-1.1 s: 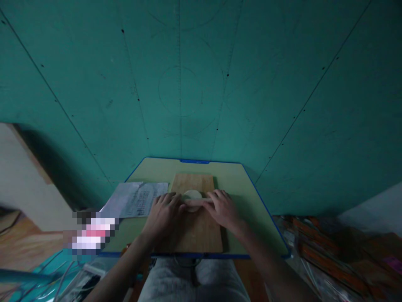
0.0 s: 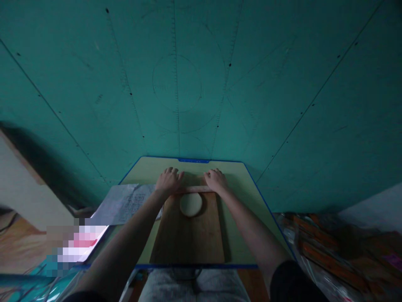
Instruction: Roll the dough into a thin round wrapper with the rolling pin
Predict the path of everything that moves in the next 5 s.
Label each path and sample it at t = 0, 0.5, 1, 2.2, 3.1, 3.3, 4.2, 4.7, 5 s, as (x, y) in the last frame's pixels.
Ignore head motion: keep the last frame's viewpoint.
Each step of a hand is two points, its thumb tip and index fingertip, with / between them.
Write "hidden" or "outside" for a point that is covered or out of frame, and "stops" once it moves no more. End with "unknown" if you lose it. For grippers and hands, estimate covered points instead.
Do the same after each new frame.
wooden rolling pin: (192, 190) (191, 204) (192, 207) (192, 188) stops
left hand: (182, 173)/(178, 173) (182, 210)/(181, 197) (178, 219)/(181, 205) (181, 190)/(182, 189) (179, 193)/(181, 193) (179, 192)/(181, 191) (185, 194)/(184, 192) (186, 191)/(183, 188) (184, 192)/(181, 190)
right hand: (205, 173)/(206, 177) (205, 206)/(203, 198) (205, 213)/(204, 199) (204, 190)/(201, 186) (204, 191)/(200, 187) (205, 189)/(200, 185) (205, 192)/(200, 188) (203, 192)/(200, 189) (194, 189)/(198, 190)

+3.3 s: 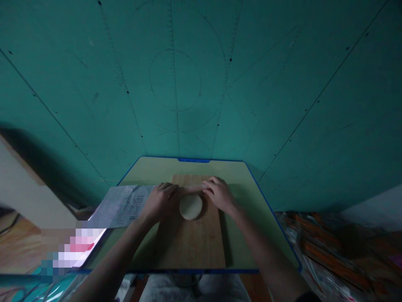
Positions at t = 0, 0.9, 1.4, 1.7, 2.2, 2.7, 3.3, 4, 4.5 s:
left hand: (178, 193)/(180, 192) (185, 195)/(184, 193) (186, 192)/(183, 189) (184, 192)/(181, 190) (187, 191)/(181, 190) (189, 191)/(180, 191) (181, 193)/(178, 191) stops
right hand: (205, 190)/(200, 186) (205, 192)/(200, 189) (203, 193)/(200, 190) (194, 190)/(198, 190) (193, 190)/(196, 189) (195, 189)/(197, 190) (195, 192)/(196, 189) (203, 191)/(202, 189) (204, 191)/(202, 189)

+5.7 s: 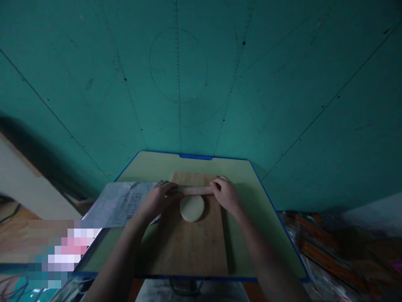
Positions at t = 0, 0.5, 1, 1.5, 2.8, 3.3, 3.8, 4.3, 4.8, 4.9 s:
wooden rolling pin: (192, 191) (191, 191) (191, 196) (192, 194) (192, 194) (191, 198) (191, 200) (192, 204) (190, 200) (190, 200)
left hand: (178, 193)/(178, 190) (177, 194)/(177, 192) (176, 193)/(173, 197) (172, 186)/(169, 192) (173, 190)/(168, 196) (175, 194)/(171, 199) (174, 194)/(171, 202) (176, 195)/(176, 192) (178, 193)/(178, 185) (178, 193)/(176, 181)
right hand: (211, 182)/(210, 189) (213, 183)/(212, 187) (214, 186)/(213, 191) (212, 183)/(212, 188) (213, 186)/(213, 191) (215, 188)/(214, 193) (214, 191)/(214, 196) (210, 193)/(208, 195) (206, 192)/(205, 184) (205, 192)/(205, 184)

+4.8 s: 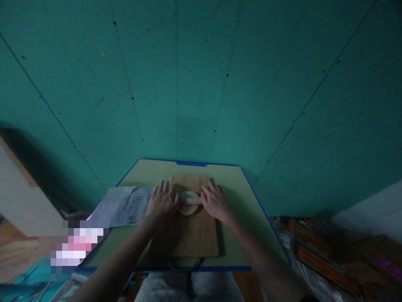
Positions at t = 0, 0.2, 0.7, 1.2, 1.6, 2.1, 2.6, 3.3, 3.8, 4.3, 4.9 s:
wooden rolling pin: (188, 201) (188, 201) (189, 200) (189, 197) (189, 197) (216, 180) (217, 180) stops
left hand: (176, 195)/(176, 188) (176, 195)/(174, 185) (174, 198)/(178, 197) (179, 189)/(179, 181) (179, 188)/(178, 185) (174, 196)/(175, 195) (191, 193)/(185, 191) (191, 195)/(189, 193) (190, 194)/(190, 192) (194, 211)/(194, 199) (192, 202)/(190, 196)
right hand: (202, 193)/(201, 187) (201, 194)/(201, 186) (201, 195)/(198, 193) (202, 189)/(204, 180) (203, 186)/(202, 186) (226, 179)/(222, 188) unknown

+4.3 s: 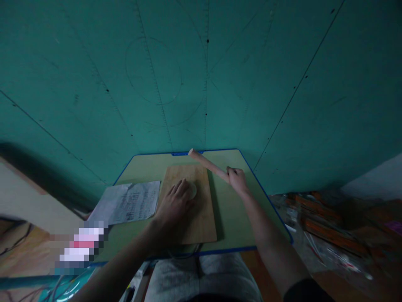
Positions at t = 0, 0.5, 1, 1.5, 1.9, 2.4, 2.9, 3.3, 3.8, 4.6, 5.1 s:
round piece of dough: (186, 191) (186, 190) (185, 186) (184, 186) (184, 185) (182, 181) (166, 165) (179, 181) (180, 186) (187, 196) (185, 196)
left hand: (192, 201)/(192, 189) (189, 193)/(188, 187) (188, 189)/(187, 184) (186, 187)/(183, 184) (191, 187)/(191, 185) (187, 181)/(184, 182) (171, 163)/(169, 166) (183, 176)/(180, 174) (194, 192)/(192, 179) (203, 191)/(198, 179) (200, 196)/(195, 180)

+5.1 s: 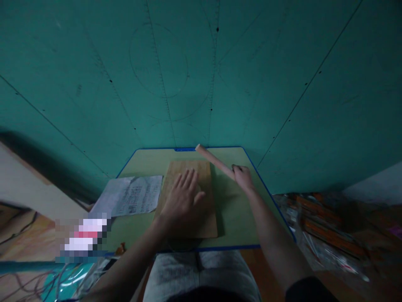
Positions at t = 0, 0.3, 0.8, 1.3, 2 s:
wooden rolling pin: (219, 164) (217, 166) (189, 203) (188, 194) (188, 199)
left hand: (203, 192)/(198, 176) (172, 177)/(170, 163) (176, 198)/(173, 207) (175, 180)/(173, 183) (179, 193)/(178, 182)
right hand: (233, 166)/(232, 175) (231, 166)/(230, 176) (208, 182)/(211, 192) (204, 176)/(204, 176) (202, 188)/(203, 184)

